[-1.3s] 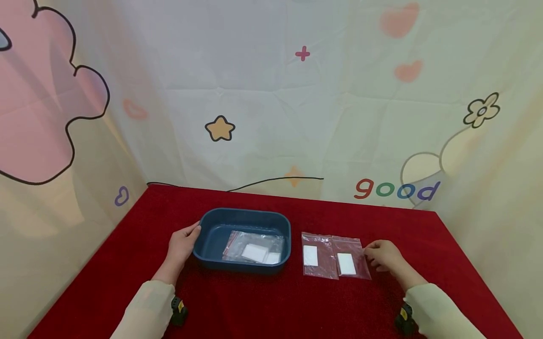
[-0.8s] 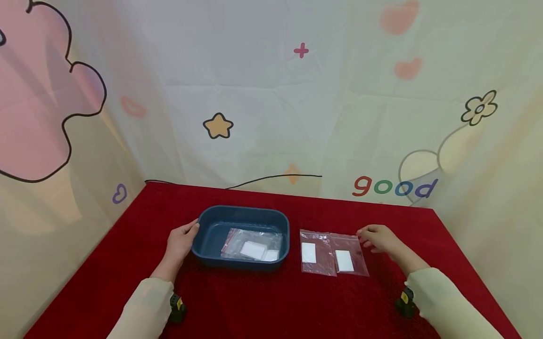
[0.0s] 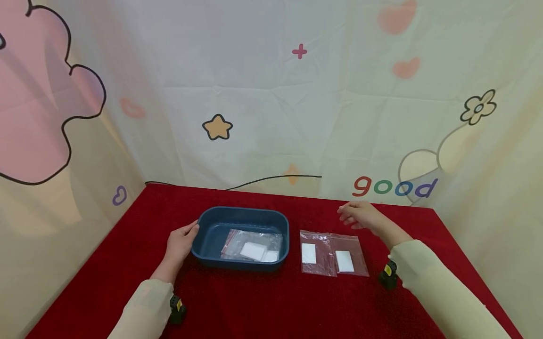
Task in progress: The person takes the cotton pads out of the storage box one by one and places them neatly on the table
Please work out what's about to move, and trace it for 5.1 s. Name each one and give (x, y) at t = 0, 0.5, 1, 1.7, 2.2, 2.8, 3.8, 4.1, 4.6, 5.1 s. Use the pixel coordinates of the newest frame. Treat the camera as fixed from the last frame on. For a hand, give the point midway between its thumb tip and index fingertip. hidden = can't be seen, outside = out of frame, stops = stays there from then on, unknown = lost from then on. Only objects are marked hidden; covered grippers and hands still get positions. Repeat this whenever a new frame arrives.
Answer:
right hand: (337, 208) (319, 190) (299, 187) (277, 194) (263, 202) (250, 211) (252, 228) (253, 231) (254, 230) (253, 225)

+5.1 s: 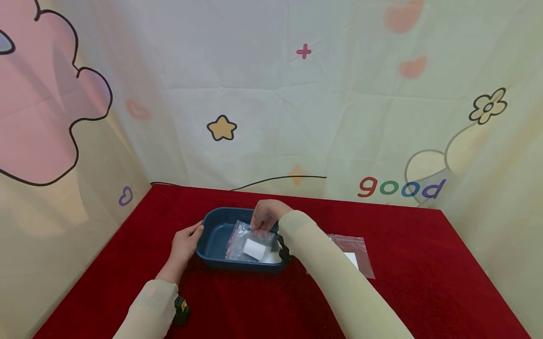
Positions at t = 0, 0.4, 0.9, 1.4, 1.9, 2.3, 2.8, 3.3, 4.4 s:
small clear zip bag with cotton pad: (253, 242) (252, 238) (254, 232) (255, 223) (263, 216) (276, 217) (296, 220) (311, 227) (349, 240)
right hand: (257, 225) (256, 221) (257, 214) (263, 208) (275, 203) (287, 204) (304, 209) (320, 216) (353, 230)

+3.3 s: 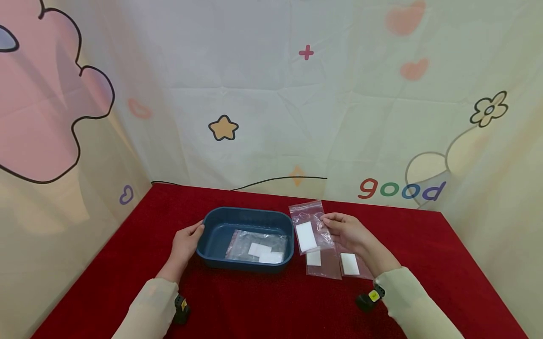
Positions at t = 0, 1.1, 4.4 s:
small clear zip bag with cotton pad: (311, 228) (349, 241) (382, 259)
right hand: (320, 217) (354, 231) (388, 250)

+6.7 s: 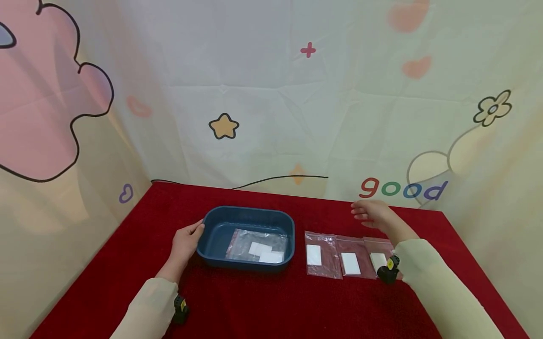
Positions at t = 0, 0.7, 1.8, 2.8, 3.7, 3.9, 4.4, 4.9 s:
right hand: (348, 202) (315, 185) (270, 200) (259, 221) (264, 231) (265, 231) (264, 229) (260, 225)

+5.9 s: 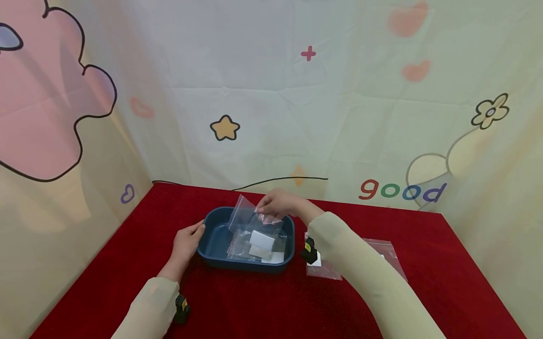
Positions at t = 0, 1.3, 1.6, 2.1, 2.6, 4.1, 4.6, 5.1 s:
large clear zip bag with cotton pad: (255, 224) (296, 223) (310, 230) (328, 253) (320, 285) (325, 309) stops
right hand: (260, 210) (305, 207) (318, 216) (332, 240) (325, 267) (342, 301) stops

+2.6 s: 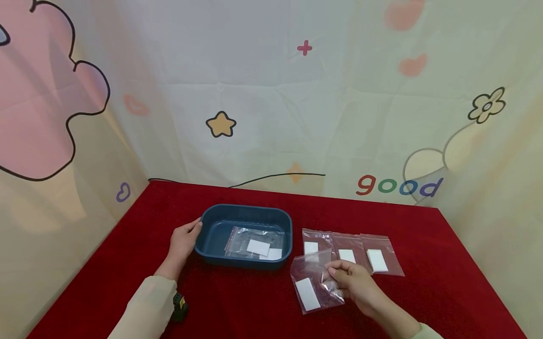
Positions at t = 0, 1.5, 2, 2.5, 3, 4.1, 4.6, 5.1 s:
large clear zip bag with cotton pad: (317, 282) (323, 305) stops
right hand: (322, 264) (340, 296) (341, 297) (341, 295) (340, 278) (312, 214) (292, 194) (273, 196)

